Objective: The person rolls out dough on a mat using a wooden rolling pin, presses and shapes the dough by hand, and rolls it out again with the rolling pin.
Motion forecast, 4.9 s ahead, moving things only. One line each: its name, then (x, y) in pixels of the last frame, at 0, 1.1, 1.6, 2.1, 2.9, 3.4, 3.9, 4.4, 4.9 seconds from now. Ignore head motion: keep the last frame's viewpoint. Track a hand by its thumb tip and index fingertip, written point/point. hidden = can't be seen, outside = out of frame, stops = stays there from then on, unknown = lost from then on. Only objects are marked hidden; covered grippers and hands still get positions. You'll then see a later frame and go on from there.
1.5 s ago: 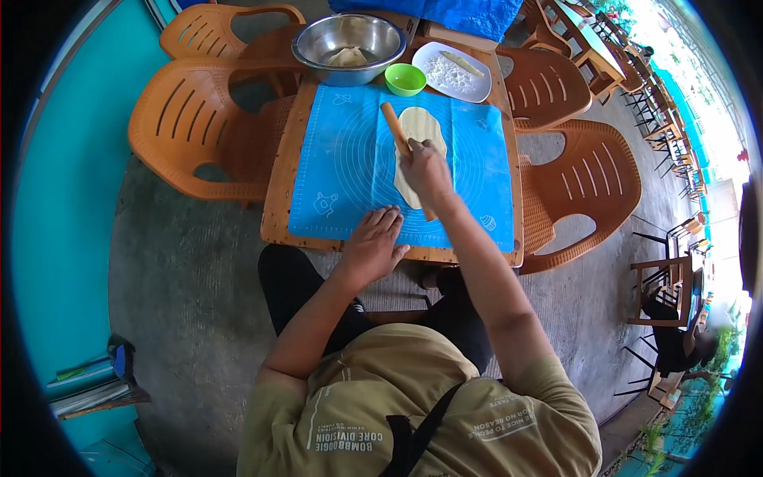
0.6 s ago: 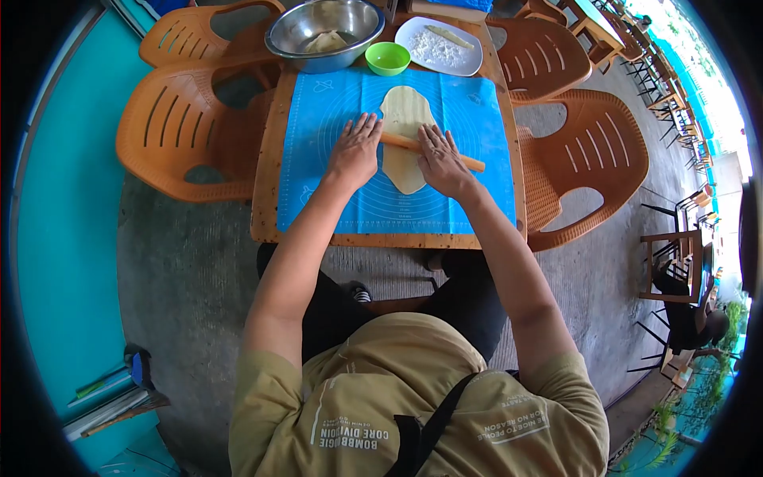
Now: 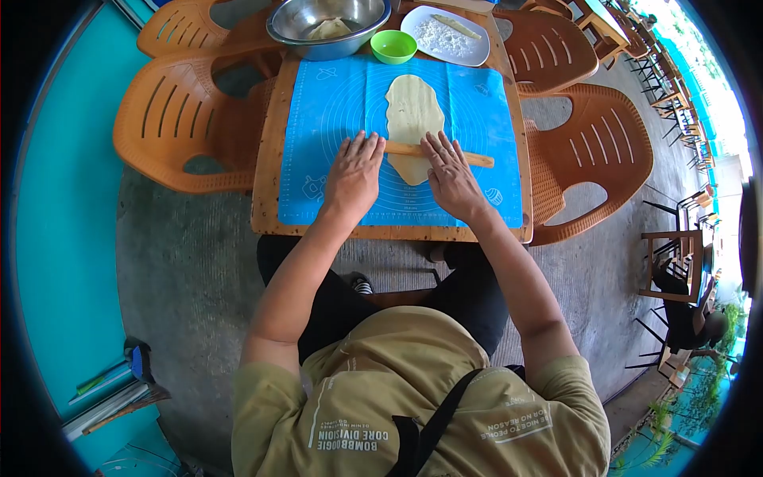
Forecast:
wooden rolling pin: (424, 153) (430, 168) (430, 177) (431, 186) (417, 158) (415, 169) (419, 183) (412, 194) (431, 151)
left hand: (366, 160)/(379, 134) (375, 180)/(388, 150) unknown
right hand: (434, 167)/(426, 135) (448, 181)/(448, 151) unknown

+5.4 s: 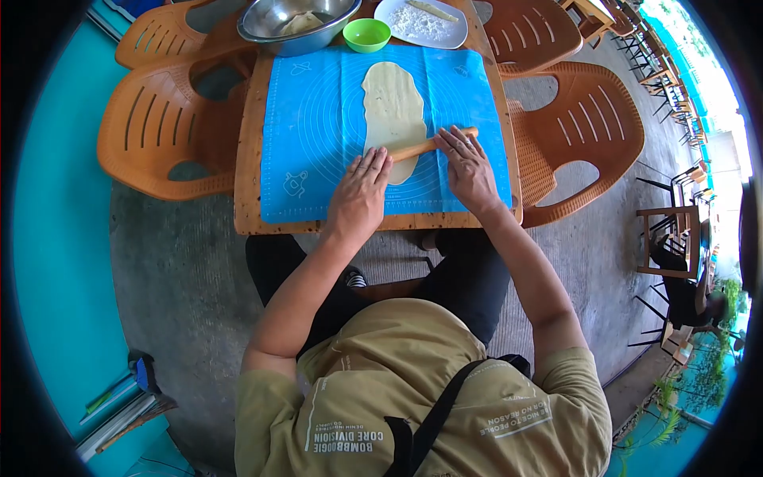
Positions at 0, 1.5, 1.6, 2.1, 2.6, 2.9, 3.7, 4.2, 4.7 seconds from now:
wooden rolling pin: (415, 150) (409, 143) (411, 147) (420, 167) (424, 186) (428, 174) (407, 124) (405, 101) (406, 89)
left hand: (380, 180)/(387, 151) (367, 163)/(370, 142) (370, 172)/(374, 148) (390, 197)/(381, 163) (393, 216)/(387, 189) (378, 205)/(364, 173) (415, 202)/(400, 169) (410, 198)/(400, 171) (407, 196)/(399, 172)
right hand: (453, 154)/(438, 132) (437, 145)/(429, 117) (439, 153)/(432, 124) (442, 167)/(440, 152) (448, 188)/(442, 170) (451, 181)/(444, 164) (394, 147)/(400, 112) (387, 90)/(398, 67) (387, 65)/(409, 46)

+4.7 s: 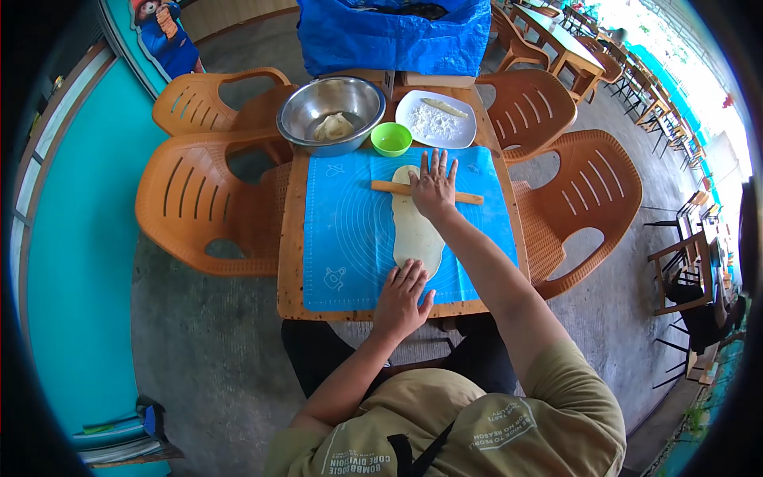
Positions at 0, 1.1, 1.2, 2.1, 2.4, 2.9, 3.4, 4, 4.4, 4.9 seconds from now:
wooden rolling pin: (427, 192) (427, 180) (426, 180) (428, 171) (431, 171) (444, 216) (449, 208) (455, 198) (459, 193) (461, 187)
right hand: (410, 171)/(427, 151) (399, 184)/(412, 159) (397, 192)/(408, 167) (431, 173)/(429, 160) (431, 174)/(430, 162) (444, 216)/(443, 206) (425, 206)/(430, 179) (436, 180)/(448, 161) (430, 182)/(438, 160) (440, 168)/(447, 154)

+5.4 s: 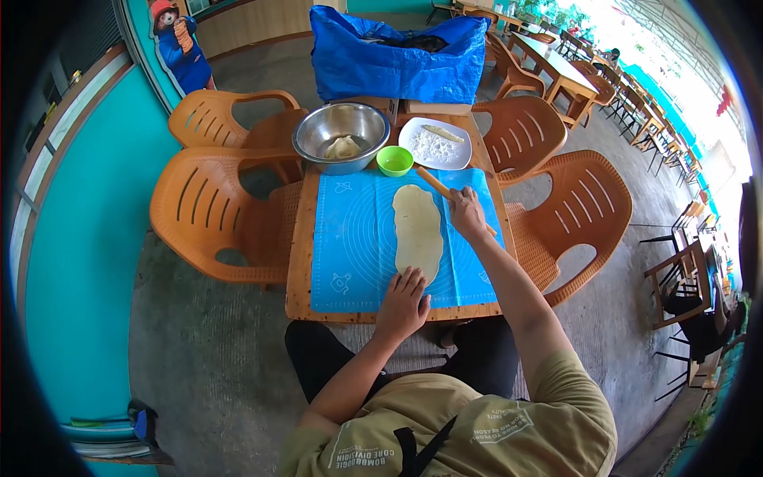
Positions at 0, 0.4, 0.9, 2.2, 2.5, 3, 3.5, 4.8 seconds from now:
wooden rolling pin: (455, 200) (435, 217) (440, 211) (460, 199) (444, 222) (435, 270) stops
left hand: (428, 294)/(423, 276) (427, 294)/(424, 275) (429, 292)/(424, 274) (428, 294)/(421, 273) (426, 293)/(420, 273) (401, 283)/(395, 261) (401, 286)/(397, 265) (405, 290)/(401, 266)
right hand: (451, 198)/(449, 187) (430, 215)/(425, 197) (428, 202)/(431, 183) (456, 197)/(456, 185) (443, 224)/(442, 208) (429, 274)/(419, 261) (442, 277)/(437, 254) (450, 273)/(443, 259)

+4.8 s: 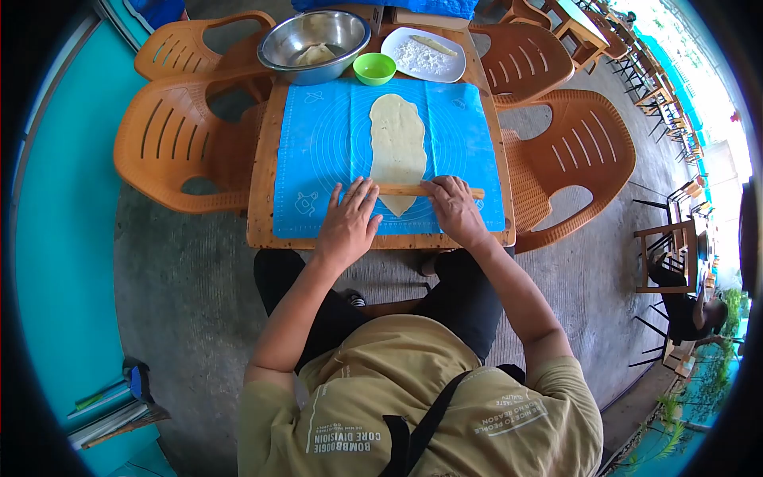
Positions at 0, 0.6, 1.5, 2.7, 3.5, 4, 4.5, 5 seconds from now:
wooden rolling pin: (418, 191) (413, 208) (333, 174) (310, 164) stops
left hand: (378, 213)/(374, 183) (372, 219)/(373, 196) (338, 185)/(327, 175) (370, 202)/(369, 187) (382, 209)/(382, 197) (361, 201)/(358, 188) (370, 203)/(368, 189) (376, 202)/(375, 190)
right hand: (434, 195)/(426, 178) (447, 218)/(438, 198) (343, 204)/(345, 188) (410, 211)/(407, 201) (406, 213)/(406, 208) (464, 246)/(461, 216) outside (605, 473)/outside

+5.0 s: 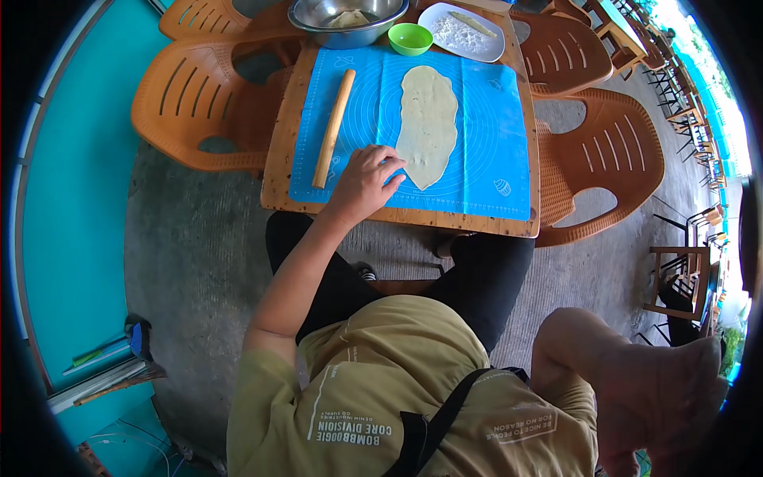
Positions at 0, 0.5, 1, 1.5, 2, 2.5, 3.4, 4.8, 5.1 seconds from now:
left hand: (401, 173)/(401, 159) (409, 176)/(409, 162) (386, 162)/(383, 148) (411, 179)/(413, 167) (405, 191)/(406, 182) (405, 192)/(407, 186) (404, 193)/(405, 185) (415, 164)/(412, 161) (416, 159)/(413, 157)

